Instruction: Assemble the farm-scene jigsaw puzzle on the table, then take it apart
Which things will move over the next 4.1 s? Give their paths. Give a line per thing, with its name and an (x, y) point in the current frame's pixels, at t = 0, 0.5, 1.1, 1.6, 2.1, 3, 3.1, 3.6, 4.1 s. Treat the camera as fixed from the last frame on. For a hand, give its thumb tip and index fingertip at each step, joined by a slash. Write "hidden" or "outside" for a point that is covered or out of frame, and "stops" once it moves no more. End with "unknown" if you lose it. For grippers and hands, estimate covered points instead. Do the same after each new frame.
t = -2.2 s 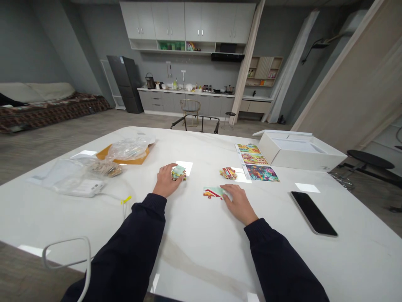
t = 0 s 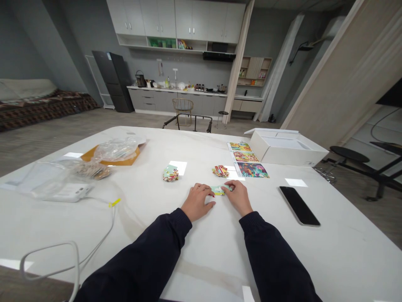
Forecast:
pale green sky edge puzzle piece: (171, 172) (171, 172) (171, 171) (193, 178) (237, 191) stops
sky corner puzzle piece with roof tip: hidden hidden hidden hidden (171, 173) (171, 173) (171, 173) (167, 173) (207, 195)
left hand: (214, 203)/(215, 198) (214, 204)/(216, 198) (175, 174)/(170, 166) (199, 185)/(194, 172) (218, 211)/(221, 197) (213, 205)/(217, 195) (198, 188)/(200, 180) (173, 175)/(169, 168) (205, 204)/(214, 187)
right hand: (223, 186)/(225, 185) (223, 187)/(225, 186) (225, 185)/(224, 184) (220, 182)/(219, 179) (236, 187)/(238, 184) (235, 187)/(235, 185) (236, 184)/(236, 182) (238, 181)/(238, 180) (207, 192)/(209, 188)

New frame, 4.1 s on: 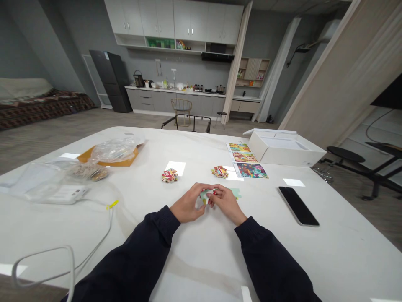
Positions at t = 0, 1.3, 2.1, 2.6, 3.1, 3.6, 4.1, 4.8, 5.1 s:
sky corner puzzle piece with roof tip: (207, 196) (190, 190) stops
red barn window puzzle piece: (170, 174) (170, 174) (204, 197) (199, 198) (191, 199) stops
left hand: (205, 206)/(214, 188) (174, 178)/(173, 167) (200, 203)/(207, 187) (197, 207)/(196, 195) (189, 206)/(191, 202) (188, 204)/(191, 205) (186, 205)/(195, 204) (173, 178)/(166, 169) (178, 182)/(175, 170)

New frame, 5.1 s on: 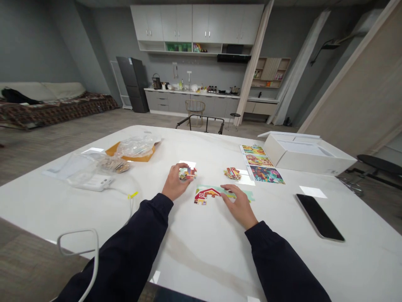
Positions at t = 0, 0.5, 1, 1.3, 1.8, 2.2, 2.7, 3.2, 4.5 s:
red and purple barn door puzzle piece: (186, 173) (212, 196) (213, 194) (197, 178) (201, 209) stops
sky and foliage corner puzzle piece: hidden (184, 172) (184, 172) (184, 172) (184, 172) (184, 172) (184, 173) (186, 170) (260, 197)
left hand: (192, 180)/(189, 169) (218, 204)/(216, 189) (214, 200)/(214, 189) (198, 186)/(196, 176) (197, 214)/(202, 210) (197, 215)/(201, 211) (186, 179)/(185, 174) (190, 173)/(188, 169) (229, 211)/(232, 200)
right hand: (222, 192)/(220, 187) (216, 196)/(221, 197) (221, 191)/(220, 191) (225, 188)/(224, 188) (206, 220)/(202, 200) (206, 222)/(201, 203) (207, 214)/(203, 197) (216, 199)/(213, 189) (257, 193)/(259, 191)

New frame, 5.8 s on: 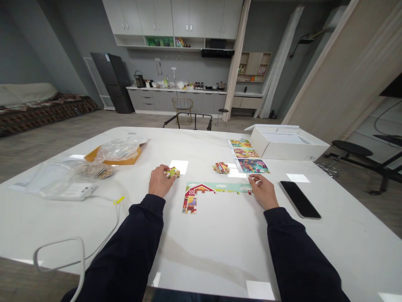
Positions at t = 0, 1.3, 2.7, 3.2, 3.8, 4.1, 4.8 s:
yellow-green foliage puzzle piece: (171, 172) (253, 198) stops
yellow and brown puzzle piece: hidden (173, 172) hidden (171, 173) (253, 217) (256, 210) (258, 208)
left hand: (174, 175)/(170, 170) (224, 207)/(226, 194) (186, 175)/(184, 170) (174, 174)/(170, 170) (250, 222)/(254, 214) (255, 219)/(254, 205) (256, 212)/(259, 214)
right hand: (250, 177)/(250, 178) (252, 195)/(257, 195) (250, 186)/(249, 183) (252, 183)/(251, 182) (257, 181)/(255, 180) (255, 182)/(252, 181) (250, 188)/(249, 182)

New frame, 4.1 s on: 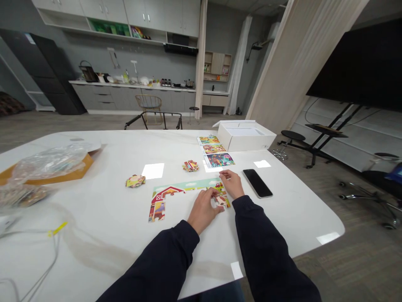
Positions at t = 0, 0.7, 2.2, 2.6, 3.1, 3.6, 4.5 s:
green and cream puzzle piece: (135, 180) (135, 180) (170, 190) (212, 204) (212, 204) (203, 209) (204, 215)
left hand: (222, 210)/(220, 197) (223, 203)/(225, 204) (173, 197)/(170, 186) (217, 214)/(213, 201) (216, 214)/(213, 199) (205, 222)/(204, 203) (196, 220)/(202, 210)

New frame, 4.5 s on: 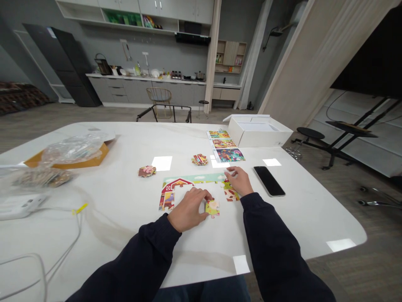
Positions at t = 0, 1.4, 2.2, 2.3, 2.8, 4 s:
green and cream puzzle piece: (212, 208) (166, 217) stops
pink pig puzzle piece: (147, 170) (147, 170) (147, 171) (147, 170) (164, 190) (165, 234)
left hand: (205, 212)/(211, 204) (155, 227)/(168, 216) (149, 173)/(143, 169) (150, 173)/(145, 170) (163, 198)/(157, 190) (166, 247)/(172, 236)

